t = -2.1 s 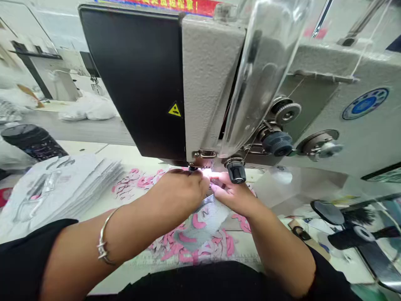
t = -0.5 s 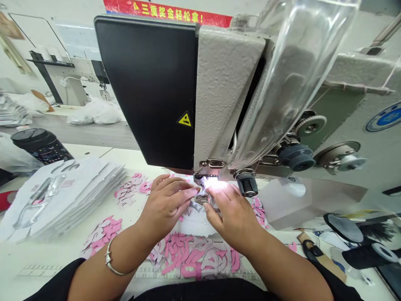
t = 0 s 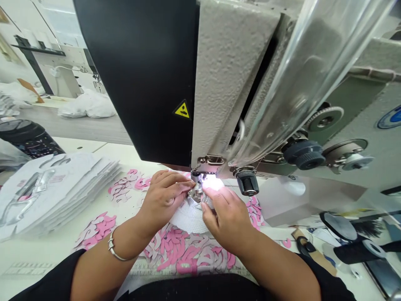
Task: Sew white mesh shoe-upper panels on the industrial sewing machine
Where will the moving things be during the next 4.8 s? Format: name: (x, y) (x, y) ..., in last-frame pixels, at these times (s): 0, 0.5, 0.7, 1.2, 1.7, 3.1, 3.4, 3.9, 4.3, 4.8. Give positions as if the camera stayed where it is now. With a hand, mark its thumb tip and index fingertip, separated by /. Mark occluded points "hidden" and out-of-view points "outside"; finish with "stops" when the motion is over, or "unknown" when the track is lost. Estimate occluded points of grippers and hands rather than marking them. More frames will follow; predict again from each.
white mesh shoe upper with pink trim: (194, 207) (196, 207) (197, 205) (201, 204) (196, 210) (200, 213) (201, 217) (201, 214) (200, 217) (200, 218)
small pink trim piece: hidden hidden hidden hidden hidden (240, 188) (215, 195) (205, 197) (203, 200) (202, 199)
left hand: (187, 188)/(195, 187) (186, 190)/(193, 185) (183, 199)/(192, 190) (188, 203)/(193, 190) (191, 201)/(184, 208) (195, 198)/(191, 186) (197, 201)/(191, 188) (203, 203)/(201, 203) (203, 207)/(203, 203) (200, 199)/(200, 206)
right hand: (206, 204)/(203, 189) (208, 204)/(203, 191) (210, 205)/(205, 191) (214, 208)/(207, 193) (230, 199)/(225, 183) (237, 191)/(239, 189) (222, 200)/(216, 200) (207, 199)/(207, 189) (210, 191)/(213, 196) (210, 192)/(211, 197)

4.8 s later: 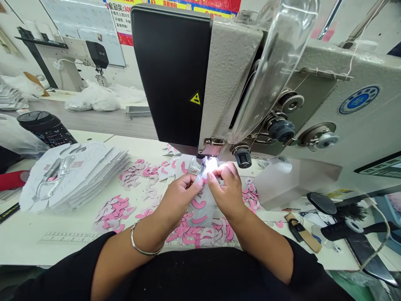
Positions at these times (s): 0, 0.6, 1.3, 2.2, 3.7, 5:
white mesh shoe upper with pink trim: (203, 195) (203, 196) (193, 190) (194, 183) (198, 177) (205, 171)
small pink trim piece: (205, 180) (204, 179) (205, 177) (206, 172) hidden hidden
left hand: (203, 180)/(203, 186) (204, 181)/(204, 184) (204, 175)/(202, 177) (209, 171)/(206, 170) (199, 173)/(195, 165) (194, 175)/(203, 174)
right hand: (211, 174)/(213, 178) (210, 174)/(213, 180) (214, 185)/(208, 177) (213, 183)/(209, 173) (214, 181)/(209, 170) (213, 187)/(207, 180)

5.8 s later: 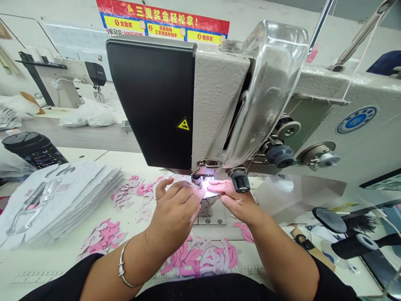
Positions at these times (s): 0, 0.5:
left hand: (197, 199)/(206, 194) (192, 191)/(200, 191)
right hand: (222, 193)/(209, 191) (209, 206)/(202, 193)

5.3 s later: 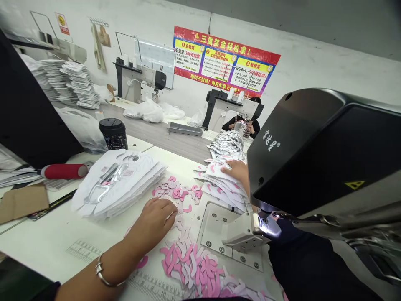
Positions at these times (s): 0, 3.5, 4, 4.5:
white mesh shoe upper with silver overlay: (110, 177) (110, 177) (90, 187) hidden
left hand: (175, 211)/(177, 213) (169, 163)/(166, 157) (142, 192)/(133, 176) unknown

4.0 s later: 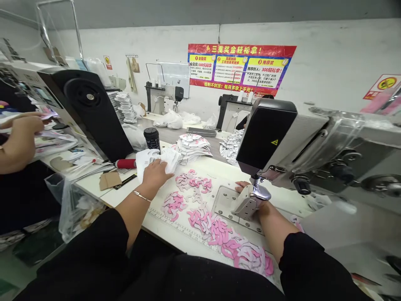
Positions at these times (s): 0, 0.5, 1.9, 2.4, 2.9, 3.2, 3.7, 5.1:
white mesh shoe upper with silver overlay: (150, 161) hidden (277, 215) (275, 212) (280, 211) (274, 210) (276, 209) (265, 195)
small pink trim piece: hidden hidden hidden hidden hidden (206, 201) (221, 191) (253, 190)

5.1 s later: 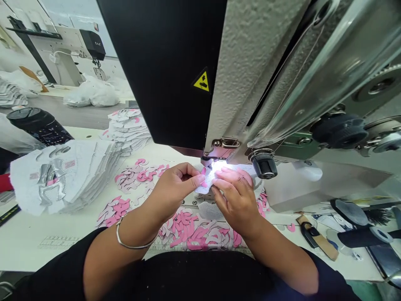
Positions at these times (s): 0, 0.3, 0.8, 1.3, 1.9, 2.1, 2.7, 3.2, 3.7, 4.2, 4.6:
small pink trim piece: (206, 178) (207, 180) (208, 179) (207, 181) (208, 181) (208, 181) (210, 179) (213, 175) stops
left hand: (206, 177)/(198, 179) (206, 181)/(199, 183) (207, 181)/(199, 183) (207, 180)/(200, 184) (206, 181)/(200, 184) (206, 181)/(200, 184) (211, 181)/(205, 173) (213, 175)/(212, 170) (214, 174)/(211, 171) (216, 175)/(210, 174) (214, 176)/(211, 177)
right hand: (217, 188)/(211, 182) (221, 187)/(212, 185) (216, 189)/(212, 186) (216, 191)/(210, 189) (216, 191)/(211, 190) (216, 192)/(207, 190) (217, 192)/(208, 191) (221, 185)/(212, 185) (223, 185)/(213, 184) (221, 183)/(214, 184) (222, 183)/(219, 177)

